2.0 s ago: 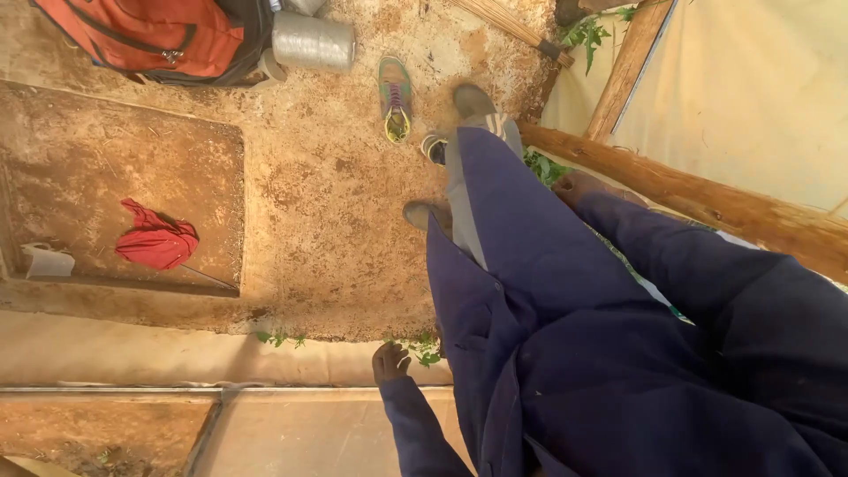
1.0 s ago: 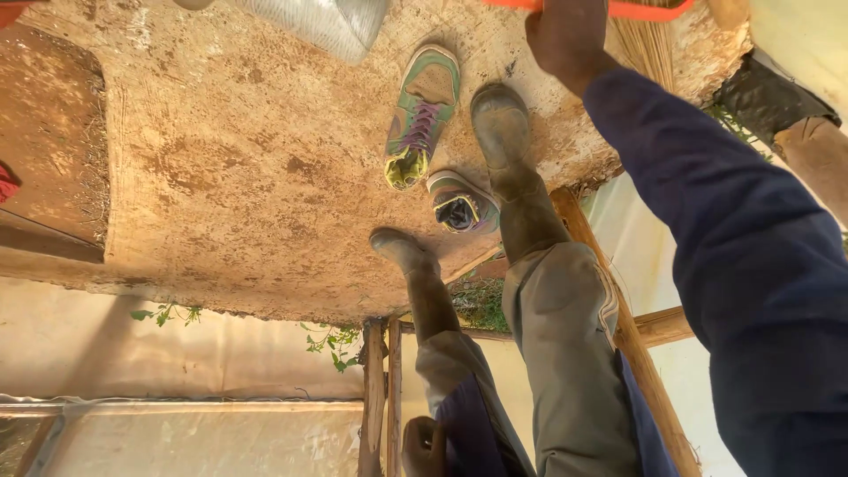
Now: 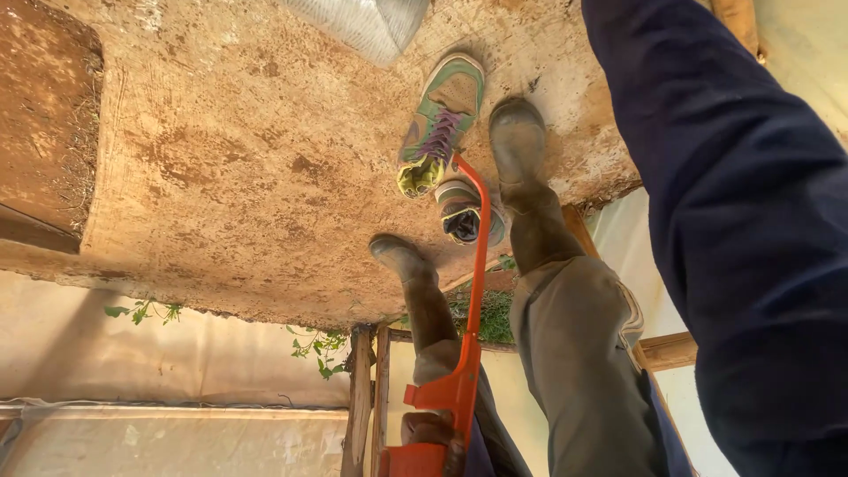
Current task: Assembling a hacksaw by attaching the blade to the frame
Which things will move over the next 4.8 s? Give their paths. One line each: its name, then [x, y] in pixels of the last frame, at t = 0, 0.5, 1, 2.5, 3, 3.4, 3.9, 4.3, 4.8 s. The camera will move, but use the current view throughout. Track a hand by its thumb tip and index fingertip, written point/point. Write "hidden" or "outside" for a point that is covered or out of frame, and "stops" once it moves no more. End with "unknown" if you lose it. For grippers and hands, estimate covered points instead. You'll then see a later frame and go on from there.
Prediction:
orange hacksaw frame: [472, 338] [442, 356] [413, 456] [444, 473] [422, 476] [428, 460] [419, 476] outside outside
small metal blade-holder bolt: hidden hidden [440, 467] outside outside outside outside outside outside
left hand: [449, 426]/[442, 419] [448, 449]/[444, 459] outside outside outside outside outside outside outside

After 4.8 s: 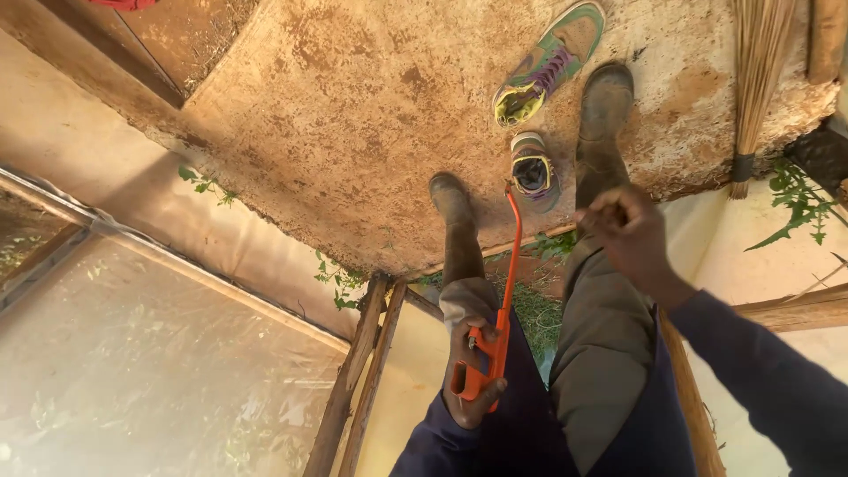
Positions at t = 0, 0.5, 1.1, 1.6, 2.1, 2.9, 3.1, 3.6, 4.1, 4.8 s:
orange hacksaw frame: [507, 298] [476, 298] [222, 286] [188, 214] [154, 209] outside outside outside outside outside
hacksaw blade: hidden hidden hidden hidden hidden [151, 474] outside outside outside outside
small metal blade-holder bolt: [472, 341] [454, 331] [221, 313] [188, 274] [166, 264] outside outside outside hidden hidden
left hand: [503, 377]/[484, 322] [486, 355]/[462, 312] [217, 349]/[237, 298] [180, 278]/[193, 259] [161, 222]/[163, 212] outside outside outside/[73, 475] outside outside
right hand: [584, 212]/[601, 211] [659, 158]/[666, 153] [474, 58]/[487, 56] unknown

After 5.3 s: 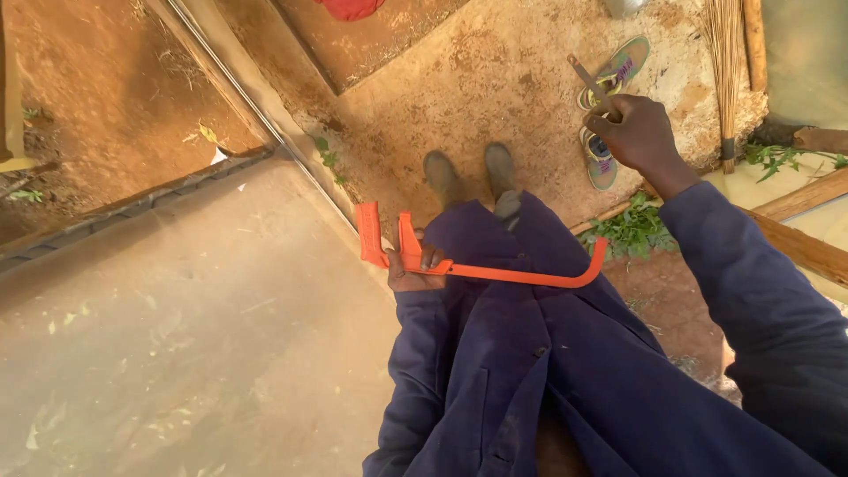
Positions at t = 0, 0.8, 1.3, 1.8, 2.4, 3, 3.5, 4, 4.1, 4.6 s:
orange hacksaw frame: [470, 270] [482, 221] [489, 192] [518, 238] [518, 261] [526, 252] [553, 267] [541, 265] [547, 269] [541, 277]
hacksaw blade: [607, 103] [522, 107] [489, 109] [635, 128] [659, 217] [642, 166] [605, 143] [642, 194] [643, 198] [649, 209]
small metal blade-holder bolt: hidden hidden [474, 136] hidden hidden [556, 190] [522, 161] [480, 170] [484, 178] [471, 189]

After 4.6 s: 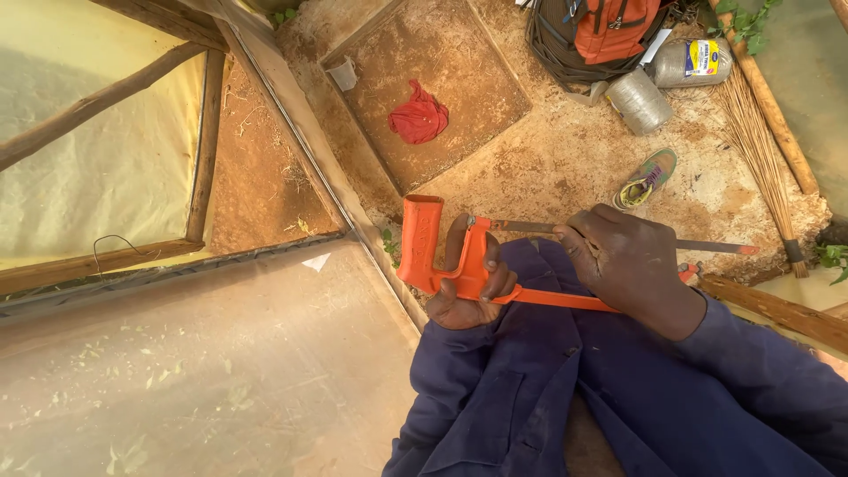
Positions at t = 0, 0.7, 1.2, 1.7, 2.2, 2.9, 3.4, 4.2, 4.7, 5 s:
orange hacksaw frame: [533, 295] [534, 298] [534, 299] [541, 295] [524, 291] [518, 291] [509, 283] [523, 279] [540, 287] [546, 290]
hacksaw blade: [620, 237] [598, 244] [598, 245] [577, 251] [580, 251] [769, 179] [666, 184] [594, 218] [579, 239] [585, 243]
small metal blade-holder bolt: [473, 220] [469, 219] [461, 222] [463, 219] [452, 217] [434, 213] [462, 203] [479, 195] [484, 199] [498, 204]
left hand: [440, 279]/[465, 211] [436, 278]/[461, 211] [435, 278]/[453, 213] [437, 273]/[453, 212] [423, 274]/[439, 219] [419, 268]/[438, 229] [415, 237]/[442, 198] [431, 226]/[460, 191] [446, 240]/[473, 195] [460, 244]/[492, 198]
right hand: [558, 227]/[567, 233] [548, 224]/[549, 239] [541, 226]/[548, 243] [536, 228]/[544, 252] [530, 230]/[536, 248] [770, 194]/[734, 207] [670, 184]/[642, 202] [574, 209]/[570, 230] [553, 217]/[545, 244] [541, 211]/[537, 241]

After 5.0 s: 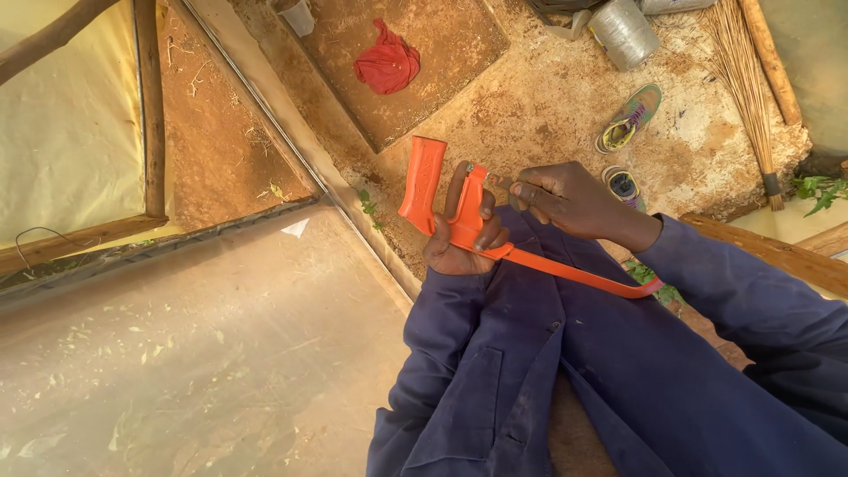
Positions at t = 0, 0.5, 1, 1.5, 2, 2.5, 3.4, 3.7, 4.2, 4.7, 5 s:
hacksaw blade: [563, 208] [565, 205] [568, 209] [588, 220] [576, 227] [579, 224] [594, 223] [594, 216] [584, 202] [584, 203] [572, 197]
left hand: [432, 216]/[464, 161] [434, 219]/[465, 164] [439, 220]/[467, 164] [438, 231]/[466, 180] [443, 236]/[469, 186] [444, 234]/[472, 185] [444, 232]/[470, 182] [444, 229]/[466, 179] [443, 226]/[460, 173] [464, 243]/[465, 189] [467, 254]/[467, 194]
right hand: [517, 176]/[513, 208] [518, 177]/[513, 208] [507, 169]/[499, 196] [510, 181]/[506, 191] [511, 192]/[513, 212] [511, 188]/[513, 210] [503, 187]/[506, 208] [499, 185]/[505, 204] [491, 178]/[500, 193] [502, 184]/[491, 178] [507, 190]/[494, 185]

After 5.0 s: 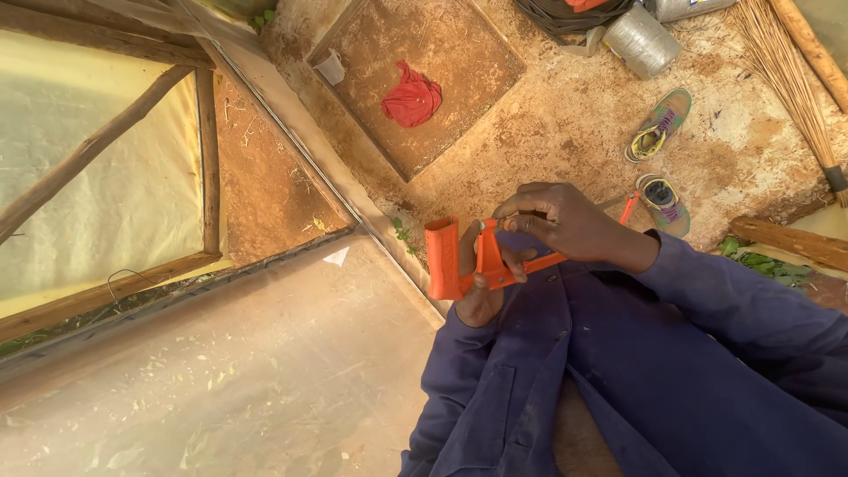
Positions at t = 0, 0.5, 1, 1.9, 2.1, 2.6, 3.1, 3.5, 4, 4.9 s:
orange hacksaw frame: [530, 266] [515, 260] [516, 265] [521, 262] [525, 265] [521, 264] [522, 263] [518, 267] [503, 271] [490, 280]
hacksaw blade: [567, 215] [607, 183] [596, 243] [585, 200] [571, 197] [578, 198] [580, 195] [563, 204] [542, 215] [533, 231]
small metal blade-holder bolt: hidden [459, 213] [453, 218] [451, 216] [458, 218] [455, 219] [456, 218] [440, 222] [422, 226] [411, 232]
left hand: [474, 274]/[473, 218] [425, 260]/[440, 215] [427, 263]/[430, 220] [425, 266]/[434, 220] [427, 266]/[442, 217] [426, 267]/[445, 246] [427, 269]/[439, 235] [413, 271]/[432, 225] [400, 271]/[412, 228] [389, 277]/[409, 242]
right hand: [505, 213]/[493, 209] [607, 130]/[574, 152] [656, 159]/[626, 164] [631, 166]/[624, 174] [628, 176]/[618, 179] [622, 182]/[621, 183] [623, 178]/[624, 183] [620, 185]/[614, 193] [621, 203]/[609, 209] [637, 230]/[626, 231]

